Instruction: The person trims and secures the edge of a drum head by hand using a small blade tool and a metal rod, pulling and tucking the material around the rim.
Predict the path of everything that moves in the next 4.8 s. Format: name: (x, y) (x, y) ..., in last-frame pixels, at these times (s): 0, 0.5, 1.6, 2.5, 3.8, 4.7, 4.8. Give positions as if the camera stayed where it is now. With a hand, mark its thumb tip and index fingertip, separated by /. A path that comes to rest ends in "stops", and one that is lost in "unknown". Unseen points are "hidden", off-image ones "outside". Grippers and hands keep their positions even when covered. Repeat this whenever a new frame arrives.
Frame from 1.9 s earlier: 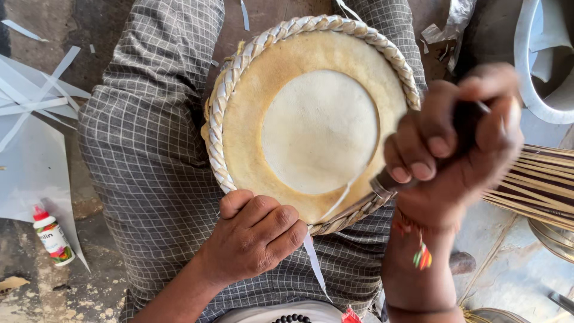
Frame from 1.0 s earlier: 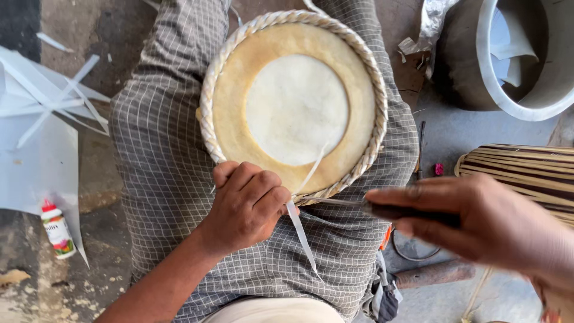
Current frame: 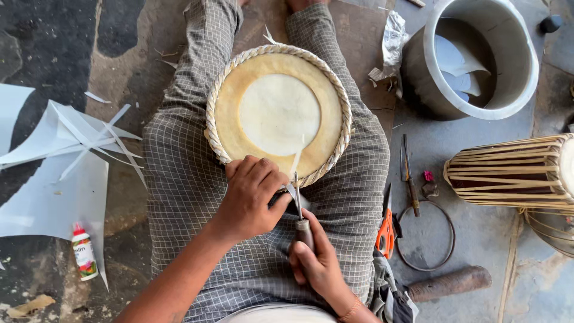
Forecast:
awl with dark wooden handle: (304, 233) (315, 246) (306, 241) (318, 240) (328, 199) (393, 222) (401, 200)
white plastic lacing strip: (293, 190) (308, 210) (295, 193) (301, 200) (292, 195) (299, 120) (303, 109)
left hand: (285, 196)/(283, 184) (301, 186)/(306, 175) (293, 167)/(285, 168) (304, 178)/(294, 176) (287, 191)/(284, 179) (288, 113)/(273, 101) (291, 106)/(279, 94)
right hand: (297, 244)/(303, 211) (350, 206)/(329, 208) (293, 238)/(296, 219) (307, 246)/(315, 217) (311, 208)/(310, 211) (388, 222)/(386, 192) (399, 209)/(398, 177)

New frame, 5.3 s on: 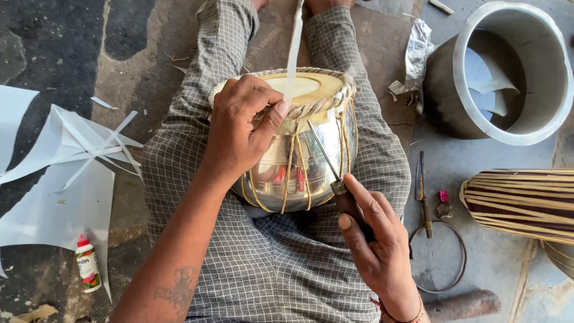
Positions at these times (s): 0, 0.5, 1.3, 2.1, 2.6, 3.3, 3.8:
metal tabla drum with braided rim: (287, 136) (274, 136) (272, 137) (287, 148) (289, 152) (293, 153) (294, 153)
awl with dark wooden handle: (345, 197) (334, 182) (317, 167) (306, 243) stops
white plastic lacing strip: (293, 58) (311, 119) (257, 67) (334, 250) (322, 237) (308, 213) (304, 216)
left hand: (287, 105)/(281, 104) (306, 136)/(276, 106) (296, 116)/(270, 107) (309, 220)/(308, 218) (307, 222)/(312, 218) (318, 242)/(309, 216) (314, 227)/(312, 216)
right hand: (342, 215)/(350, 176) (334, 196)/(326, 171) (312, 187)/(312, 143) (357, 245)/(330, 248) (328, 252)/(316, 256) (324, 230)/(312, 211) (319, 224)/(342, 196)

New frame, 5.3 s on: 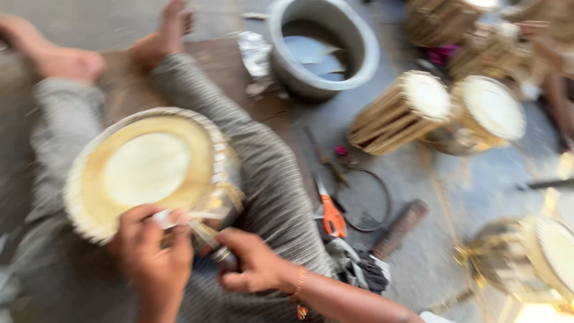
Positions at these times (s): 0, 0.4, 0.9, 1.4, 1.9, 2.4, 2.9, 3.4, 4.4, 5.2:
metal tabla drum with braided rim: (154, 179) (158, 182) (159, 179) (151, 179) (157, 186) (148, 181) (151, 175) (154, 175) (161, 185) (158, 193)
awl with dark wooden handle: (222, 256) (222, 239) (217, 235) (209, 231) (224, 226) (267, 232) (238, 229) (245, 213) (226, 254) (232, 258)
white plastic lacing strip: (170, 218) (154, 203) (197, 208) (204, 205) (207, 207) (199, 212) (204, 214) (204, 214) (208, 248) (199, 236)
left hand: (184, 215)/(171, 219) (168, 207)/(155, 204) (181, 224)/(170, 224) (181, 213)/(167, 204) (180, 211)/(176, 203) (173, 193)/(165, 178) (196, 195)/(171, 176) (194, 186)/(164, 179) (202, 216)/(189, 211) (183, 235)/(187, 231)
right hand: (219, 280)/(208, 253) (217, 257)/(210, 230) (192, 233)/(206, 213) (193, 252)/(205, 239) (200, 239)/(207, 238) (269, 240)/(265, 212) (242, 246)/(236, 207) (244, 228)/(233, 198) (222, 267)/(215, 226) (218, 233)/(215, 226)

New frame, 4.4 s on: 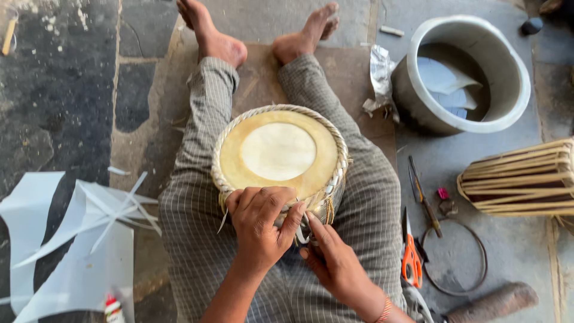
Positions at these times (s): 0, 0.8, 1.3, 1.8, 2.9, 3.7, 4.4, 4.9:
metal tabla drum with braided rim: (280, 163) (278, 163) (280, 160) (281, 159) (282, 157) (265, 161) (268, 158) (283, 163)
awl with dark wooden handle: (312, 244) (315, 250) (315, 250) (315, 250) (315, 250) (315, 250) (317, 243) (311, 201)
white plastic lacing strip: (300, 233) (296, 220) (295, 220) (298, 213) (293, 203) (289, 190) (291, 196) (298, 197)
left hand: (307, 203)/(296, 195) (286, 215)/(292, 213) (295, 225)/(300, 206) (298, 218)/(294, 213) (300, 213)/(285, 207) (289, 192)/(280, 189) (278, 171)/(274, 168) (296, 192)/(293, 187)
right hand: (303, 254)/(309, 215) (312, 222)/(311, 216) (308, 224)/(311, 220) (309, 212)/(314, 212) (309, 208)/(312, 202) (297, 195)/(306, 185) (313, 260)/(311, 234) (296, 205)/(311, 201)

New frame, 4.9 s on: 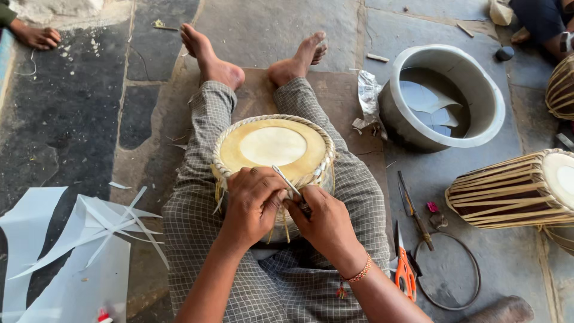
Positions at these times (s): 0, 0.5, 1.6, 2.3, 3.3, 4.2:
metal tabla drum with braided rim: (274, 169) (275, 165) (272, 179) (268, 175) (270, 181) (270, 181)
awl with dark wooden handle: (300, 201) (354, 222) (332, 166) (270, 169) (272, 185) (272, 185)
white plastic lacing strip: (289, 193) (298, 219) (278, 237) hidden (283, 253) (272, 256)
left hand: (287, 190)/(284, 185) (285, 212)/(292, 202) (265, 219)/(268, 201) (261, 206)/(256, 195) (288, 264)/(280, 267) (282, 261)/(263, 271)
right hand: (287, 203)/(300, 200) (336, 207)/(333, 201) (353, 133)/(354, 121) (264, 128)/(266, 135) (287, 285)/(286, 286) (287, 269)/(289, 265)

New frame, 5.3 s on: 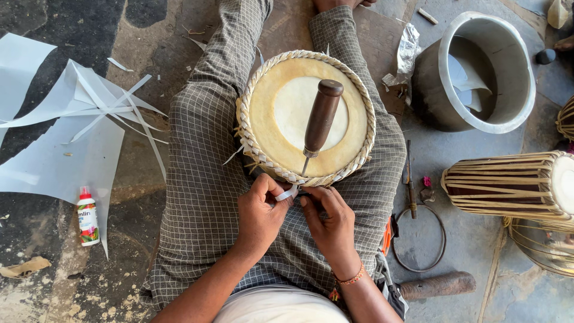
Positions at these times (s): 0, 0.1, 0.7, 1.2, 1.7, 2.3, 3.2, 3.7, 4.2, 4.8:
metal tabla drum with braided rim: (307, 119) (307, 119) (306, 122) (305, 126) (305, 133) (306, 117) (302, 132) (309, 128) stops
awl with dark wooden handle: (320, 122) (320, 122) (320, 122) (316, 124) (411, 56) (375, 119) (318, 124) (327, 127) stops
white plastic lacing strip: (287, 193) (287, 194) (294, 193) (307, 203) (308, 213) (308, 213) (308, 213) (301, 209) (293, 200) (295, 199)
left hand: (294, 193)/(282, 195) (295, 192)/(282, 195) (299, 205)/(286, 180) (303, 204)/(310, 187) (304, 204)/(300, 175) (318, 170)/(308, 165) (306, 164)/(299, 164) (310, 217)/(300, 216) (297, 199)/(289, 198) (309, 202)/(290, 198)
right hand: (303, 200)/(306, 189) (300, 199)/(304, 189) (314, 197)/(319, 197) (306, 110)/(337, 70) (458, 10)/(430, 5) (407, 84)/(396, 76) (306, 129)/(331, 94) (299, 227)/(297, 230) (317, 207)/(320, 206) (319, 212)/(318, 210)

